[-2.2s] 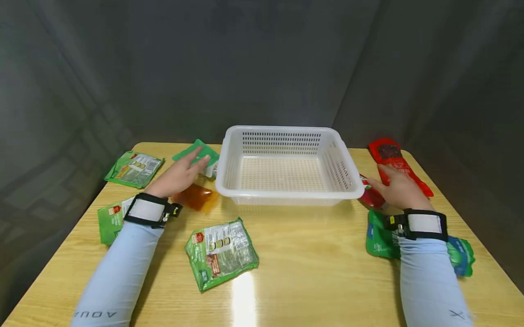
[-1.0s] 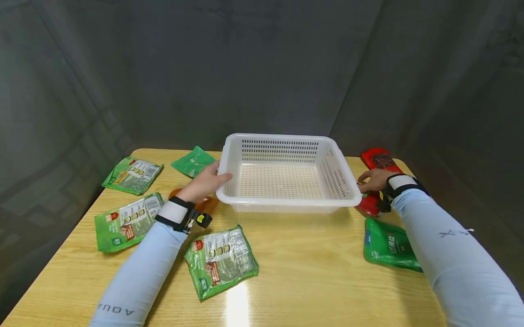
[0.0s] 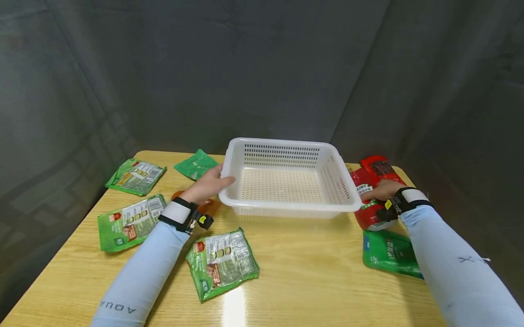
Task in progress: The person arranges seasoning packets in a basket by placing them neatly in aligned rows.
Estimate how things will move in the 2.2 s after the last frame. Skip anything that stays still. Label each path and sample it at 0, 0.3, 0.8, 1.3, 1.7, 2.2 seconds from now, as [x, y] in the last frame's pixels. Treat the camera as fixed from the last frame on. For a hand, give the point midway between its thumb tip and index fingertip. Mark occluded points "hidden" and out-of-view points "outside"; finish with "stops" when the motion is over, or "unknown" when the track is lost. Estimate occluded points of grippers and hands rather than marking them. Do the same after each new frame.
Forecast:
red Heinz ketchup pouch: [368, 198] [370, 193] [378, 185] [385, 174] [401, 149] hidden
right hand: [373, 197] [377, 191] [383, 182] [394, 169] [406, 144] unknown

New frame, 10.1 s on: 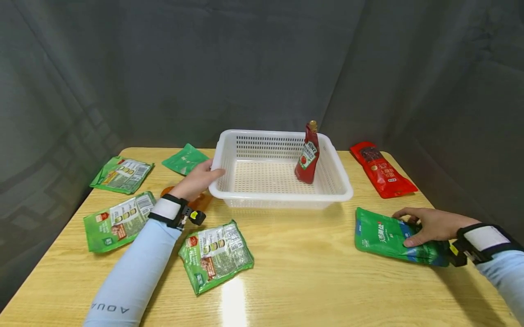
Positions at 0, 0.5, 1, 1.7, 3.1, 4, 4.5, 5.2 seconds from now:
green and blue salt pouch: [400, 238] [397, 239] [399, 239] [395, 191] hidden [311, 138] [285, 142] [276, 141]
right hand: [405, 233] [412, 237] [412, 238] [399, 197] unknown

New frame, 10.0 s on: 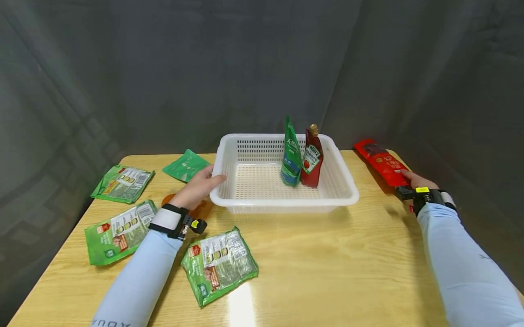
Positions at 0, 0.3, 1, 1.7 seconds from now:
long red seasoning packet: hidden hidden [411, 143] [420, 127]

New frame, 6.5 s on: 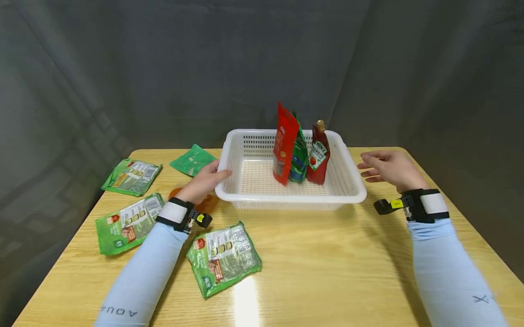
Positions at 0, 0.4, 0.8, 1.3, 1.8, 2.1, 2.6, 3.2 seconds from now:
small green and white pouch: [194, 161] [194, 161] [194, 161] [194, 161] [194, 161] [203, 162] [205, 161] [206, 166]

